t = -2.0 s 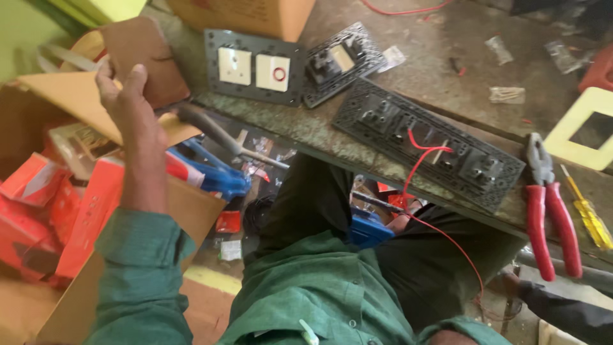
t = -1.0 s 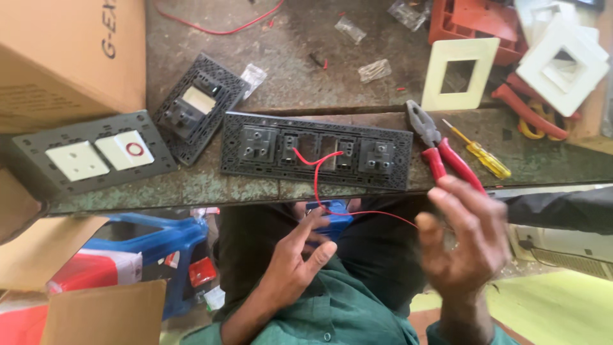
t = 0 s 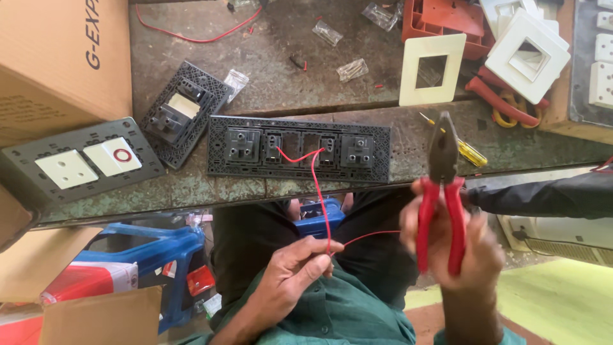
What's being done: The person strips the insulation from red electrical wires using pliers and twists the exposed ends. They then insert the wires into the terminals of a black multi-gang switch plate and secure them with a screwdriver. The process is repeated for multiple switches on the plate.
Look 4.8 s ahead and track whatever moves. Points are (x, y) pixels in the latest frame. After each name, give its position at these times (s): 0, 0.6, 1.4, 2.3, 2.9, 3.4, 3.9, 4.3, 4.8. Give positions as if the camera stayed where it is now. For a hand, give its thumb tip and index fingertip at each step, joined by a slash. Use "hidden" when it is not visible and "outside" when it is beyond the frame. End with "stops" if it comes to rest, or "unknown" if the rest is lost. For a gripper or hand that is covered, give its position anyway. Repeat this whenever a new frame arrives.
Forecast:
red-handled pliers: (442, 190) (355, 254) (334, 254) (324, 252) (336, 253) (381, 277) (403, 271) (405, 270) (434, 233)
red wire: (321, 199) (292, 204) (315, 202) (319, 192) (304, 193) (313, 190) stops
red wire piece: (369, 235) (329, 264) (324, 256) (374, 237) (377, 237) (353, 237) (349, 223) (353, 219) (373, 212)
left hand: (326, 261)/(339, 251) (283, 267)/(286, 248) (293, 253)/(292, 252) (296, 252)/(300, 249) (306, 262)/(307, 262) (308, 263)/(315, 242) (316, 242)/(327, 223) (313, 242)/(322, 222) (336, 231)/(359, 214)
right hand: (456, 221)/(422, 181) (361, 283)/(345, 259) (340, 279)/(329, 240) (332, 273)/(323, 235) (339, 265)/(344, 244) (385, 301)/(378, 283) (418, 299)/(375, 258) (402, 305)/(382, 257) (414, 244)/(415, 222)

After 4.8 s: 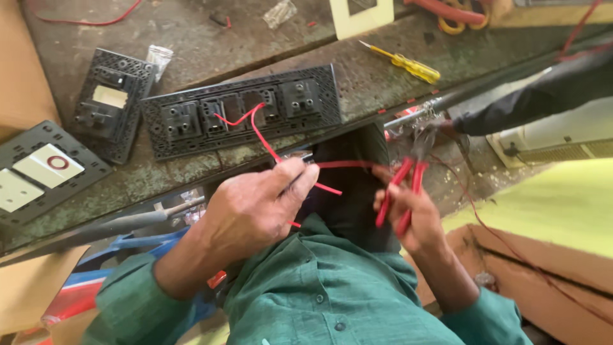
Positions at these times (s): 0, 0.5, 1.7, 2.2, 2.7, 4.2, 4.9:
red-handled pliers: (412, 174) (437, 133) hidden hidden (301, 234) (362, 192) (346, 183)
red wire piece: (335, 165) (352, 170) hidden hidden (256, 228) (327, 156) (302, 181)
left hand: (295, 191)/(311, 167) (333, 205)/(328, 165) (572, 211)/(596, 157) (421, 268)/(451, 224) (273, 283)/(276, 256) (325, 168)/(322, 153) (322, 169)/(323, 161)
right hand: (395, 190)/(393, 169) (424, 134)/(417, 128) (462, 105)/(449, 91) (375, 161)/(369, 146) (313, 272)/(298, 255) (360, 221)/(346, 199) (342, 202)/(348, 163)

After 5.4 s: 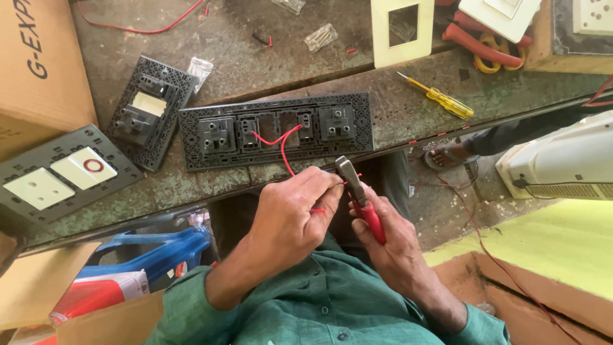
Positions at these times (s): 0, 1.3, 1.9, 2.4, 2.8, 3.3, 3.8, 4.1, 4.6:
red-handled pliers: (361, 201) (338, 198) (333, 194) (395, 175) (412, 188) (356, 218) (348, 213) (342, 214) (341, 216)
red wire: (286, 161) (293, 152) (284, 161) (280, 183) stops
red wire piece: (321, 205) (286, 181) (283, 204) (272, 224) (273, 222) (318, 203) (318, 197) (308, 203) (305, 206)
left hand: (338, 192)/(340, 184) (315, 186)/(310, 198) (324, 201)/(295, 201) (320, 210)/(295, 179) (260, 255)/(271, 244) (315, 214)/(319, 199) (314, 206)/(319, 198) (319, 209)/(322, 203) (317, 214)/(323, 203)
right hand: (356, 222)/(362, 182) (347, 229)/(331, 217) (331, 227)/(329, 190) (380, 203)/(378, 168) (415, 212)/(397, 175) (356, 248)/(342, 227) (346, 243)/(335, 220) (343, 233)/(344, 194) (344, 230)/(347, 193)

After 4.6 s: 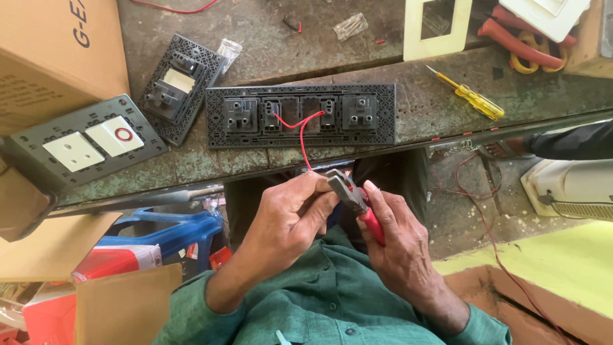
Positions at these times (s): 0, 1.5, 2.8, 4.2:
red-handled pliers: (359, 206) (442, 146) (435, 94) (435, 94)
yellow screwdriver: (468, 95) (468, 95) (483, 90) (412, 203)
red wire piece: (326, 190) (342, 204) (364, 118) (363, 203)
left hand: (337, 198)/(344, 189) (337, 215)/(334, 211) (354, 129)/(358, 122) (355, 214)/(364, 201)
right hand: (360, 220)/(369, 182) (428, 178)/(436, 147) (462, 109)/(465, 97) (377, 201)/(382, 217)

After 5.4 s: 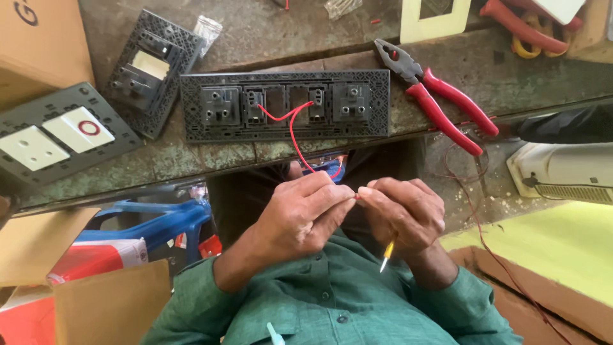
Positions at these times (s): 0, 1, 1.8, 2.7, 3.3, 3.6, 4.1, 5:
red-handled pliers: (429, 91) (429, 91) (429, 91) (429, 91) (429, 91) (429, 91) (429, 91) (414, 73)
yellow screwdriver: (390, 247) (400, 233) (390, 247) (402, 229) (394, 234) (407, 225) (422, 192) (417, 108)
red wire piece: (355, 196) (356, 195) (356, 194) (348, 191) (348, 194) (351, 193) (369, 155) (336, 105)
left hand: (352, 205)/(352, 194) (349, 203)/(348, 192) (350, 204)/(348, 191) (339, 195)/(337, 191) (341, 200)/(339, 194) (342, 199)/(342, 193) (336, 179)/(351, 155) (316, 124)/(322, 100)
right hand: (359, 195)/(370, 191) (363, 193)/(368, 189) (366, 190)/(370, 184) (356, 188)/(354, 182) (353, 188)/(359, 182) (356, 194)/(365, 177) (386, 148)/(392, 144) (412, 116)/(417, 79)

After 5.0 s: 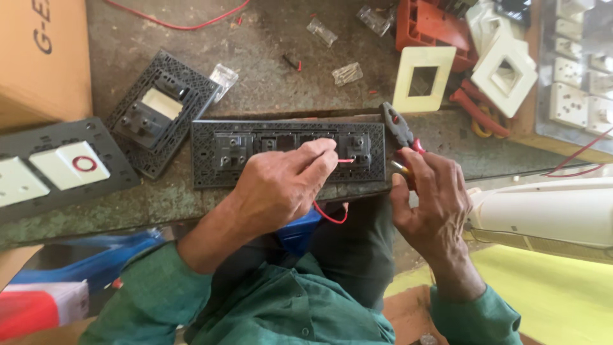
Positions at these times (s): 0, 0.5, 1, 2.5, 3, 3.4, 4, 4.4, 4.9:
red-handled pliers: (409, 144) (418, 126) (374, 114) stops
yellow screwdriver: (403, 170) (418, 139) (411, 148) (405, 155) (394, 147) (375, 157) (372, 154) (362, 158) (368, 158)
red wire piece: (343, 161) (338, 161) (339, 169) (328, 165) stops
left hand: (320, 175)/(332, 156) (317, 177)/(327, 158) (318, 182)/(327, 167) (320, 186)/(321, 168) (320, 187)/(318, 169) (319, 187)/(318, 167) (319, 186)/(318, 166) (319, 187)/(319, 167) (315, 191)/(323, 163)
right hand: (398, 176)/(407, 147) (423, 146)/(425, 123) (388, 178)/(388, 153) (397, 155)/(417, 130) (380, 147)/(396, 116) (356, 155)/(371, 128) (349, 162)/(360, 127) (352, 161)/(361, 141) (354, 157)/(363, 142)

